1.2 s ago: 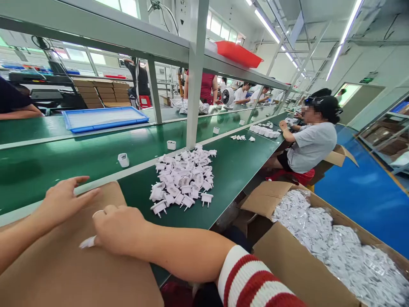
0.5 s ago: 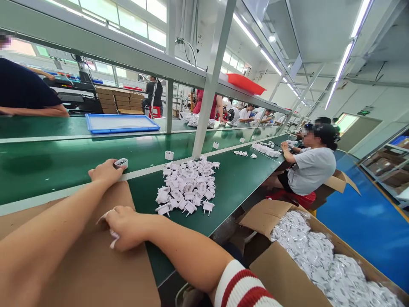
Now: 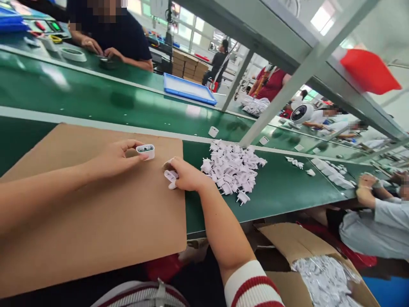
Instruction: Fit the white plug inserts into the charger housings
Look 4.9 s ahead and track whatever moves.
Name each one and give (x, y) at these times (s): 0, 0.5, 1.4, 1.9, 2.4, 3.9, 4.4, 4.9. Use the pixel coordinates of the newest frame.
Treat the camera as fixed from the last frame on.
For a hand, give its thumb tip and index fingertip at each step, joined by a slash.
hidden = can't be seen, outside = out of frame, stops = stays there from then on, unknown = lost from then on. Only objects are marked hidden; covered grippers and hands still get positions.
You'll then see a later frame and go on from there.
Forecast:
white charger housing: (146, 152) (145, 167) (146, 175) (147, 180) (151, 181) hidden (100, 107) (100, 107)
white charger housing: (213, 131) (213, 131) (213, 131) (213, 131) (213, 131) (213, 131) (187, 146) (154, 165)
white two-pin plug insert: (170, 176) (172, 174) (181, 166) (170, 176) (170, 178) hidden (96, 99) (96, 99)
left hand: (152, 155)/(149, 148) (143, 174)/(146, 165) (140, 183)/(145, 176) (141, 188)/(145, 184) (143, 186)/(141, 185) (158, 118)/(138, 100) unknown
right hand: (169, 187)/(164, 170) (159, 175)/(158, 165) (159, 164)/(158, 162) (150, 177)/(139, 170) (153, 179)/(142, 178) (179, 156)/(169, 146) (170, 158)/(171, 144) (159, 161)/(164, 146)

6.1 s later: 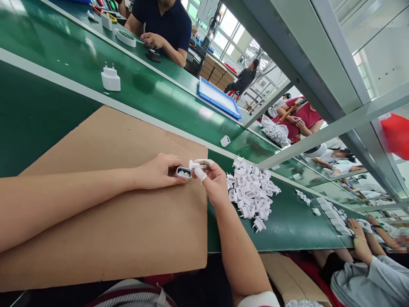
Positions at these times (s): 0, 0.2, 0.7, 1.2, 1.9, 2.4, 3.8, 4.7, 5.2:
white charger housing: (183, 173) (184, 173) (180, 173) (180, 174) (181, 173) (188, 176) (216, 163) (195, 126) (188, 112)
white two-pin plug insert: (193, 166) (198, 163) (183, 171) (184, 171) (185, 171) (193, 173) (224, 162) (200, 120) (191, 105)
left hand: (187, 180)/(186, 175) (187, 181)/(187, 173) (186, 181)/(181, 178) (186, 181)/(181, 177) (186, 181)/(180, 178) (191, 181)/(184, 177) (203, 167)/(197, 166) unknown
right hand: (195, 169)/(196, 164) (197, 169)/(203, 157) (196, 175)/(186, 164) (195, 177)/(183, 167) (196, 176)/(185, 172) (192, 173)/(187, 165) (206, 163)/(206, 157) (226, 176)/(226, 170) (218, 159)/(218, 148)

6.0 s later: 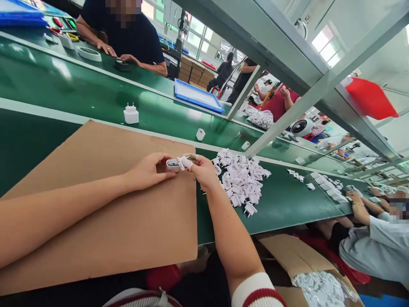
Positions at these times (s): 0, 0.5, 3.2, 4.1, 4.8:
white charger housing: (173, 165) (175, 170) (108, 108) stops
white charger housing: (201, 134) (201, 134) (164, 136) (171, 172) (169, 169)
white two-pin plug insert: (184, 162) (187, 165) (106, 99) stops
white two-pin plug insert: hidden hidden (209, 158) (167, 167) (170, 166)
left hand: (177, 172)/(175, 162) (177, 176)/(177, 169) (180, 148)/(172, 143) (174, 177)/(169, 177) (175, 176)/(173, 174)
right hand: (183, 160)/(183, 157) (181, 163)/(183, 155) (192, 162)/(193, 154) (180, 170)/(170, 166) (180, 171)/(174, 172)

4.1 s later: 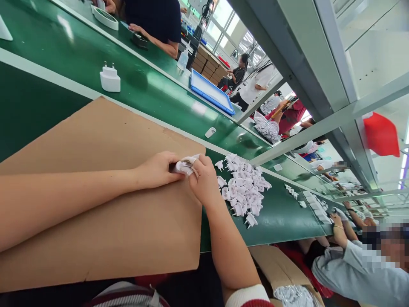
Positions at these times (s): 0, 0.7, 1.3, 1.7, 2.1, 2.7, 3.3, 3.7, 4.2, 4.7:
white charger housing: (180, 168) (186, 169) (186, 170) (196, 168) (205, 165) (200, 170) (198, 180) (196, 160) (193, 112) (135, 92)
white charger housing: (210, 132) (210, 132) (210, 132) (210, 132) (210, 132) (210, 132) (210, 132) (210, 132) (210, 132) (201, 147)
white two-pin plug insert: (185, 165) (192, 167) (193, 168) (199, 156) (211, 150) (211, 167) (209, 178) (207, 157) (196, 106) (135, 81)
left hand: (185, 175)/(179, 174) (187, 175)/(183, 171) (186, 175)/(185, 165) (191, 167)/(191, 160) (196, 165)/(199, 164) (191, 172)/(184, 171) (187, 185)/(194, 174) (190, 159)/(183, 156) (187, 117)/(177, 107) unknown
right hand: (193, 169)/(182, 163) (192, 170)/(186, 170) (189, 170)/(183, 165) (187, 172)/(194, 148) (195, 171)/(195, 151) (196, 170)/(201, 157) (189, 186)/(195, 170) (204, 155)/(211, 142) (218, 162)/(217, 150) (210, 150)/(208, 152)

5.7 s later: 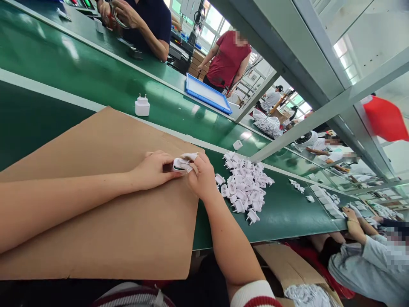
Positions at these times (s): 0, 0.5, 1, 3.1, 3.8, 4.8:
white charger housing: (180, 166) (178, 168) (176, 164) (125, 98) stops
white charger housing: (238, 145) (238, 145) (238, 145) (160, 149) (180, 171) (181, 172)
white two-pin plug insert: (184, 163) (185, 165) (176, 161) (124, 89) stops
white two-pin plug insert: hidden hidden hidden (204, 153) (191, 167) (181, 169)
left hand: (183, 173)/(176, 171) (182, 173)/(178, 171) (183, 171)/(177, 167) (191, 161)/(188, 153) (184, 177)/(178, 173) (183, 179)/(174, 177)
right hand: (190, 167)/(181, 159) (191, 169)/(180, 163) (188, 167)/(180, 156) (203, 155)/(202, 150) (190, 166)/(190, 162) (189, 172)/(181, 169)

